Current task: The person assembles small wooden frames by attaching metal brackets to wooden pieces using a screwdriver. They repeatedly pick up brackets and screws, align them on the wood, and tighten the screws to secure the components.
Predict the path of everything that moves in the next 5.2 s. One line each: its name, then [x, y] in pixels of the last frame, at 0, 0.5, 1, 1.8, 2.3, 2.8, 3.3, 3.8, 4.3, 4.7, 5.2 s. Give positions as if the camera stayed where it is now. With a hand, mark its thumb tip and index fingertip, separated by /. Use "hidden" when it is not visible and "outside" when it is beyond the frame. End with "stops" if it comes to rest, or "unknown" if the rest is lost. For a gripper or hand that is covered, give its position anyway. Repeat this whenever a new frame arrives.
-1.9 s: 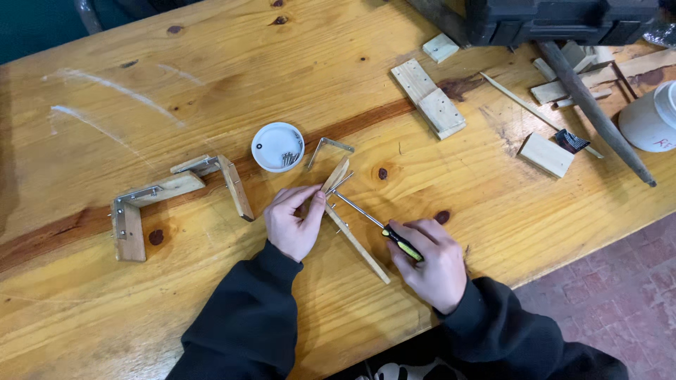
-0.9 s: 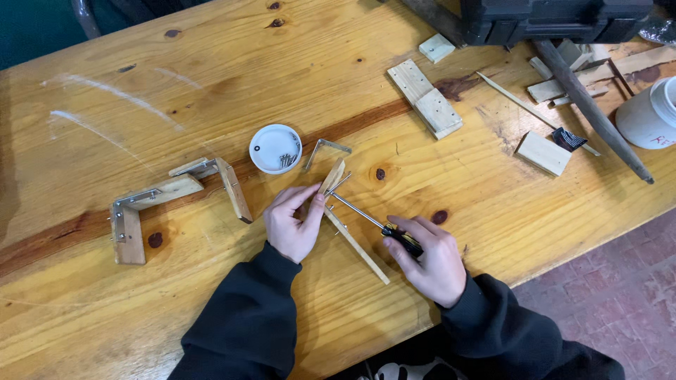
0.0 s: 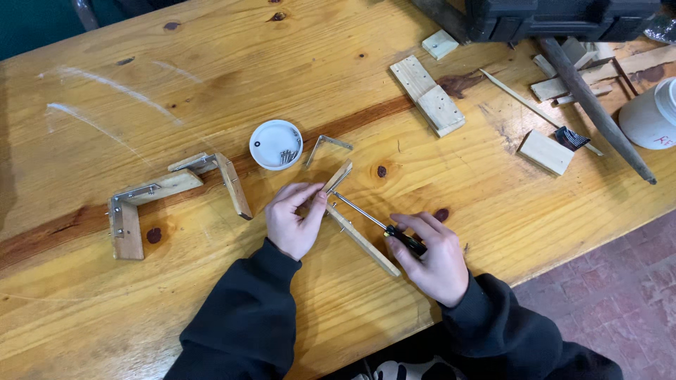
black and yellow screwdriver: [389, 229] [417, 225] [421, 199] [429, 206] stops
long wooden plank with metal bracket: [360, 239] [360, 240] [360, 240] [365, 243] [366, 242] [367, 243] [367, 244] [368, 246] [372, 250] [369, 249] [342, 262]
small wooden piece with drilled holes: [337, 177] [337, 178] [337, 179] [338, 179] [340, 179] [340, 179] [340, 179] [336, 179] [333, 178] [334, 180] [330, 195]
small metal screw: [334, 192] [333, 194] [332, 193] [335, 194] [337, 193] [338, 194] [385, 207] [314, 138] [290, 148] hidden hidden
left hand: [324, 193]/[324, 184] [324, 194]/[323, 184] [324, 194]/[324, 185] [324, 194]/[325, 184] [324, 194]/[325, 185] [324, 195]/[325, 185] [325, 195]/[326, 185] [322, 195]/[323, 187] [323, 194]/[322, 186] [322, 195]/[323, 186] [327, 213]/[316, 196]
right hand: [391, 239]/[391, 218] [416, 239]/[411, 223] [421, 210]/[424, 195] [333, 199]/[332, 196] [341, 193]/[341, 205] [337, 201]/[338, 199] [389, 207]/[382, 204] [321, 140]/[317, 139] [294, 143]/[294, 144] [345, 168]/[324, 167] [337, 197]/[343, 192]

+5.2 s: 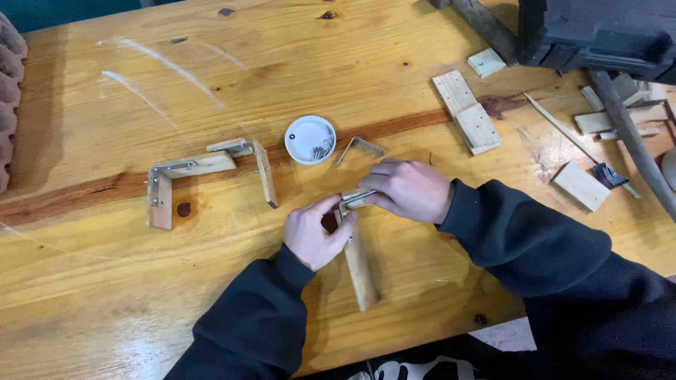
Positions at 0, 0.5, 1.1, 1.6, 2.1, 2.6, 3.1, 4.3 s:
small wooden piece with drilled holes: [359, 197] [396, 184] [409, 181] [438, 151] [446, 146] [457, 143] [457, 136] [457, 136]
left hand: [354, 214]/[345, 196] [345, 223]/[343, 214] [383, 176]/[384, 162] [423, 148]/[421, 133] [430, 151]/[434, 132] [434, 148]/[444, 139] [433, 148]/[444, 138] [431, 139]/[442, 128]
right hand: [365, 200]/[372, 196] [407, 193]/[398, 169] [427, 198]/[433, 180] [459, 166]/[463, 155] [463, 159]/[467, 157] [462, 169]/[459, 164] [488, 156]/[494, 137] [493, 155]/[503, 134]

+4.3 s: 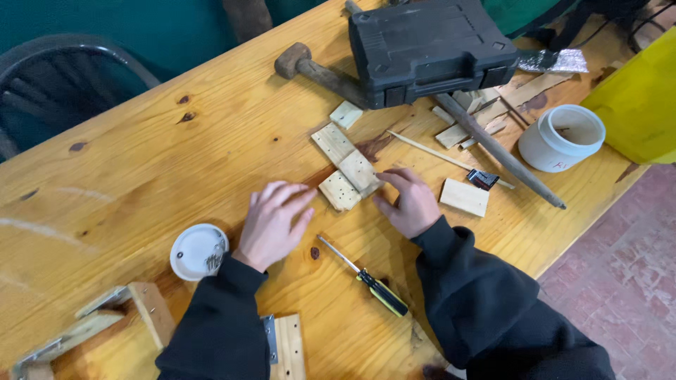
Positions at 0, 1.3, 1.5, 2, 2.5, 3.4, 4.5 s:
black and yellow screwdriver: [363, 275] [363, 275] [363, 275] [363, 280] [358, 291] [332, 297] [328, 295]
long wooden plank with metal bracket: [287, 349] [288, 352] [267, 339] [258, 315] [256, 312] [251, 311] [257, 305]
left hand: [310, 212]/[318, 197] [279, 351]/[262, 328] [263, 334]/[255, 309] [258, 324]/[252, 304] [258, 323]/[249, 307] [242, 330]/[240, 309] [245, 329]/[242, 305]
right hand: [378, 199]/[378, 177] [277, 311]/[271, 310] [290, 301]/[284, 298] [361, 299]/[363, 276] [367, 300]/[348, 289] [341, 302]/[330, 310] [329, 307]/[319, 292]

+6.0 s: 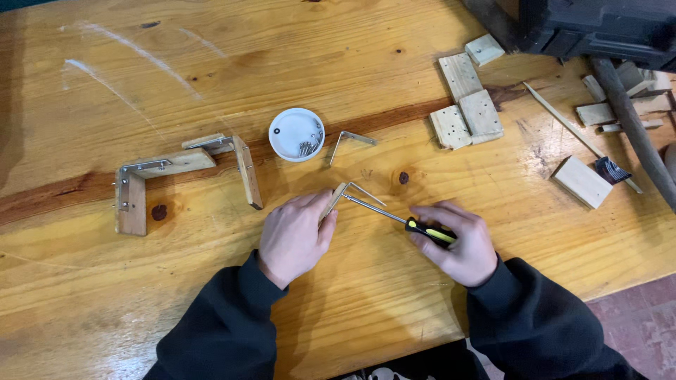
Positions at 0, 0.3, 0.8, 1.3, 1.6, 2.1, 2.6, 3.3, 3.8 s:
left hand: [332, 213]/[334, 198] [332, 215]/[334, 199] [331, 216]/[333, 200] [330, 213]/[332, 199] [331, 216]/[334, 198] [331, 217]/[333, 199] [330, 217]/[333, 205] stops
right hand: [412, 233]/[411, 216] [421, 231]/[412, 239] [412, 233]/[406, 217] [413, 232]/[409, 218] [416, 232]/[411, 216] [413, 233]/[409, 218] [413, 231]/[409, 218] [410, 234]/[409, 220] [412, 234]/[403, 228]

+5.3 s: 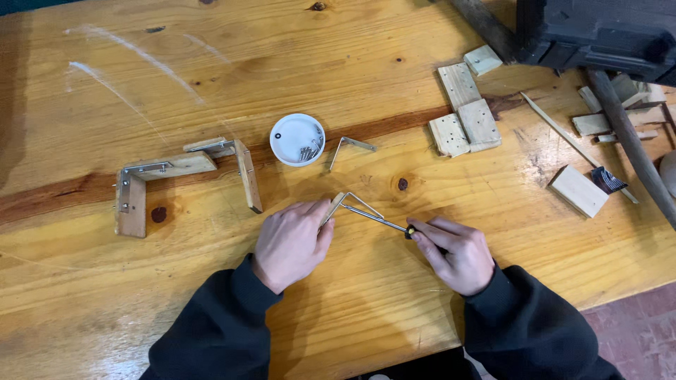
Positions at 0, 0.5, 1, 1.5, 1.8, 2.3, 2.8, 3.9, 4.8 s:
left hand: [328, 223]/[329, 212] [330, 219]/[330, 205] [327, 219]/[329, 202] [328, 222]/[330, 209] [326, 222]/[329, 206] [327, 221]/[328, 200] [326, 218]/[327, 197] stops

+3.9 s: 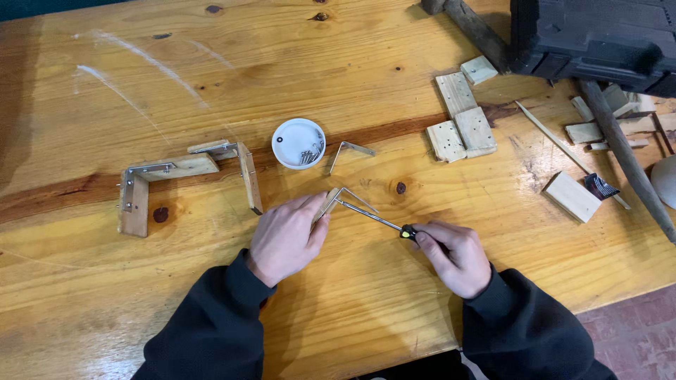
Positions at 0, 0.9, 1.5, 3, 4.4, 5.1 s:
long wooden plank with metal bracket: [322, 210] [321, 210] [323, 209] [321, 211] [323, 218] [318, 237]
small metal screw: [339, 202] [340, 202] [340, 202] [340, 201] [345, 203] [371, 237]
right hand: [421, 231]/[405, 237] [411, 239]/[406, 232] [409, 241]/[408, 230] [419, 235]/[404, 246] [408, 251]/[403, 232] [410, 242]/[408, 226]

